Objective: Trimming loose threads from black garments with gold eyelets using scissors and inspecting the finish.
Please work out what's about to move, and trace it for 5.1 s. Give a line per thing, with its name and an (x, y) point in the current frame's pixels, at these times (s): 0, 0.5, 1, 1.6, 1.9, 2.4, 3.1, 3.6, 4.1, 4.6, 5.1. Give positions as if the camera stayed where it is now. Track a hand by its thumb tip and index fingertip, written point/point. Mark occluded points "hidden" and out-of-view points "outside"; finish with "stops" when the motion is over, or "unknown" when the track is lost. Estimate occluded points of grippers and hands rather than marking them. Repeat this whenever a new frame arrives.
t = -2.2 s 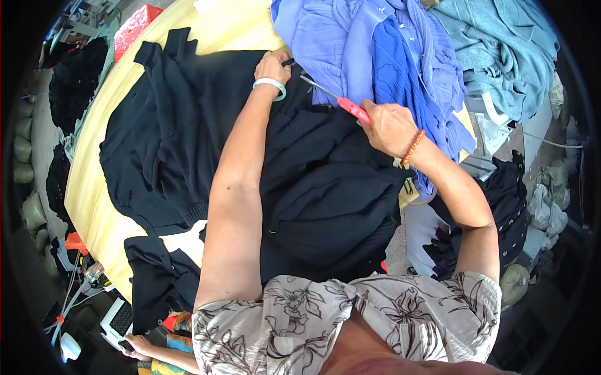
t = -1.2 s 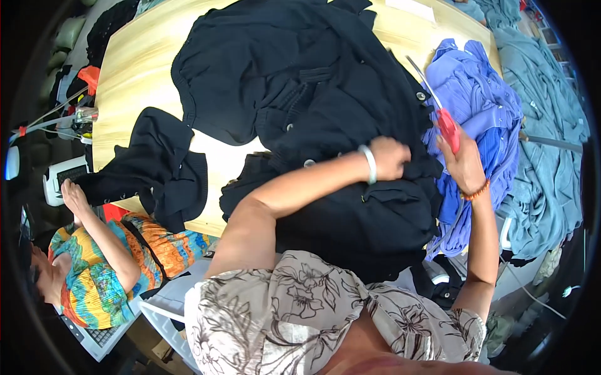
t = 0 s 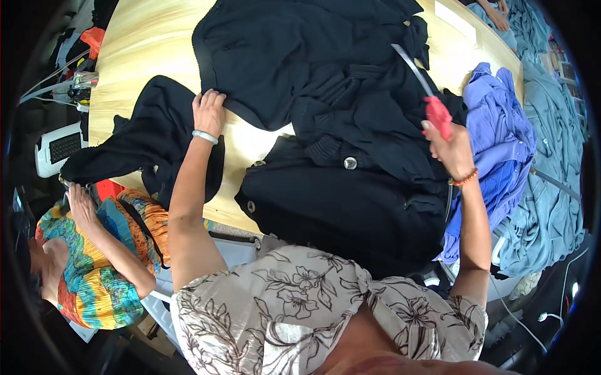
red long-nozzle lighter: (436, 112) (331, 54) (564, 189) (485, 143) (492, 173) (469, 194) (446, 195) (450, 195) (412, 205) (400, 207) (378, 217)
black cardigan with gold buttons: (282, 56) (304, 86) (397, 165) (372, 137) (379, 127) (368, 115) stops
left hand: (218, 105)/(222, 92) (311, 157)/(317, 136) (316, 295)/(329, 281) (312, 175)/(321, 160) (432, 176)/(451, 157) (433, 172)/(447, 150) (428, 190)/(436, 162) (361, 204)/(370, 182) (369, 207)/(368, 181) (332, 182)/(324, 165) (298, 161)/(295, 155)
right hand: (423, 125)/(429, 137) (350, 90)/(355, 70) (543, 198)/(552, 183) (482, 153)/(488, 159) (485, 185)/(496, 185) (468, 208)/(477, 200) (451, 212)/(459, 196) (452, 211)/(458, 193) (421, 221)/(429, 207) (406, 221)/(410, 206) (393, 228)/(400, 216)

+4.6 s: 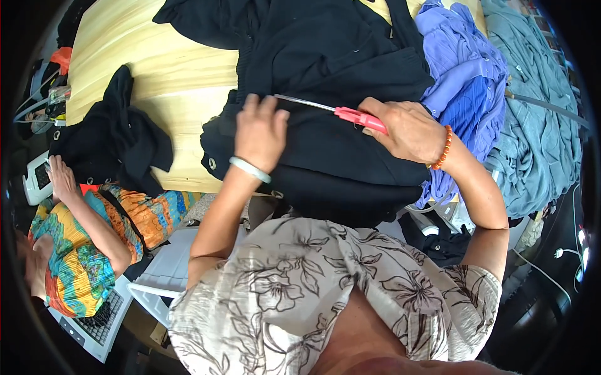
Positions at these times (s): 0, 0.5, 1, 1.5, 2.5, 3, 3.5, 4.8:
red long-nozzle lighter: (357, 117) (335, 133) (329, 134) (392, 126) (414, 112) (451, 75) (437, 101) (408, 149)
black cardigan with gold buttons: (315, 56) (316, 57) (319, 58) (315, 45) (305, 50) (361, 63) (340, 65) (332, 68)
left hand: (284, 115)/(275, 101) (251, 108)/(248, 102) (247, 108)/(247, 95) (272, 75)/(272, 66) outside (305, 118)/(320, 109) (299, 138)/(301, 127) (257, 99)/(257, 101)
right hand: (368, 132)/(369, 114) (356, 143)/(359, 128) (354, 144)/(354, 131) (402, 140)/(401, 124) (419, 125)/(422, 111) (439, 82)/(442, 98) (437, 114)/(440, 93) (419, 158)/(417, 144)

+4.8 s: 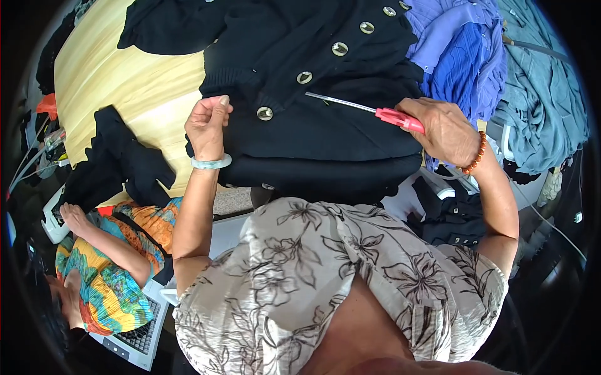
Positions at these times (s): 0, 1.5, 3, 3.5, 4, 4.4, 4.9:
red long-nozzle lighter: (395, 118) (421, 95) (447, 82) (416, 61) (362, 27) (265, 7) outside
black cardigan with gold buttons: (296, 47) (318, 41) (297, 49) stops
black cardigan with gold buttons: (169, 23) (169, 23) (169, 23) (185, 10) (163, 49) (203, 42) (198, 41)
left hand: (227, 99)/(228, 100) (359, 42)/(360, 32) outside (184, 37)/(176, 24) (194, 50)/(181, 39) (167, 65)/(145, 77) (200, 42)/(196, 25)
right hand: (410, 127)/(404, 111) (432, 112)/(436, 100) (448, 92)/(451, 87) (418, 73)/(419, 63) (355, 38)/(371, 36) (262, 21)/(287, 21) (247, 1)/(277, 8)

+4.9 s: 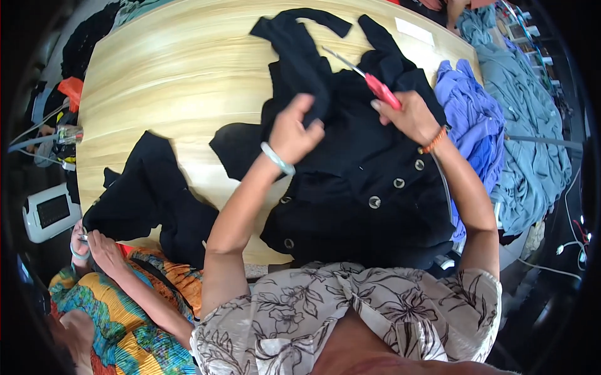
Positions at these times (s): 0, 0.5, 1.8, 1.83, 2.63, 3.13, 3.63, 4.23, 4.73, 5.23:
red long-nozzle lighter: (379, 89) (339, 85) (446, 103) (444, 102) (460, 134) (452, 158) (433, 188) (457, 186) (436, 202) (436, 222)
black cardigan with gold buttons: (310, 117) (335, 169) (363, 163) (362, 162) (351, 140) (351, 140) (351, 140) (351, 140) (342, 140) (347, 149)
left hand: (319, 121)/(316, 102) (381, 262)/(385, 245) (333, 251)/(328, 248) (334, 252)/(328, 248) (399, 206)/(405, 188) (421, 164)/(427, 133) (419, 157)/(427, 130) (402, 177)/(399, 155) (362, 180)/(356, 173) (345, 196)/(344, 191)
right hand: (375, 105)/(389, 117) (339, 117)/(353, 104) (436, 115)/(440, 118) (433, 115)/(438, 118) (459, 145)/(465, 145) (454, 171)/(459, 160) (443, 199)/(443, 180) (460, 199)/(461, 183) (445, 214)/(446, 199) (443, 232)/(443, 219)

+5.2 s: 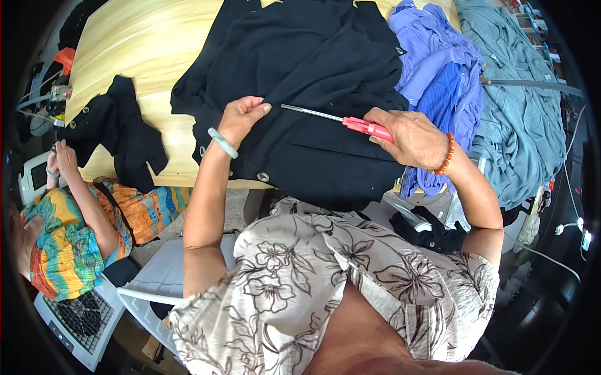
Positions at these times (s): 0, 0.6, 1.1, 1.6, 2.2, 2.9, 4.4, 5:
red long-nozzle lighter: (363, 127) (344, 157) (356, 106) (371, 69) (391, 72) (385, 82) (394, 113) (384, 122)
black cardigan with gold buttons: (282, 70) (275, 86) (274, 81) (279, 77) (285, 79) (276, 69) (292, 68) (296, 63)
left hand: (266, 106)/(267, 102) (255, 138)/(255, 137) (181, 98)/(171, 104) (184, 56)/(178, 56) (195, 65)/(175, 72) (189, 60)/(185, 65) (280, 138)/(275, 128) (308, 96)/(309, 83)
right hand: (376, 141)/(374, 123) (362, 166)/(361, 150) (356, 118)/(358, 106) (362, 81)/(373, 93) (382, 82)/(389, 95) (382, 92)/(387, 103) (401, 127)/(400, 107) (396, 137)/(397, 120)

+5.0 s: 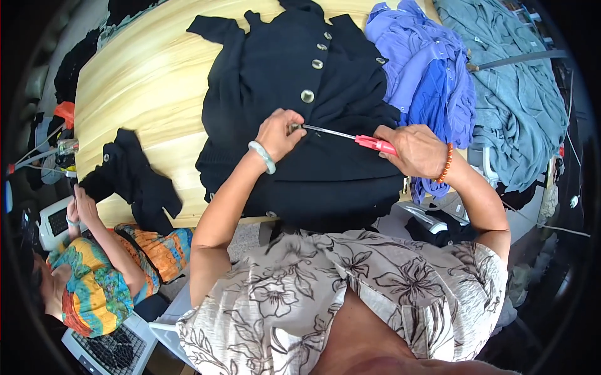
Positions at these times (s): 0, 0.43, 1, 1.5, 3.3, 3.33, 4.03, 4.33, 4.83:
red long-nozzle lighter: (373, 143) (380, 133) (382, 110) (380, 100) (487, 189) (489, 188) (483, 150) (484, 151) hidden
black cardigan with gold buttons: (282, 98) (284, 93) (279, 88) (276, 87) (285, 89) stops
left hand: (299, 130)/(297, 117) (307, 103)/(307, 96) (311, 78)/(310, 69) (317, 56)/(313, 51) (307, 83)/(314, 58) (308, 83)/(315, 58) (308, 81)/(312, 59) (313, 80)/(313, 58) (321, 89)/(321, 64)
right hand: (387, 155)/(384, 139) (390, 146)/(389, 133) (389, 123)/(391, 112) (386, 113)/(389, 104) (479, 195)/(480, 195) (482, 195)/(482, 195) (485, 160)/(485, 157) (485, 156)/(483, 156) (478, 146)/(479, 145)

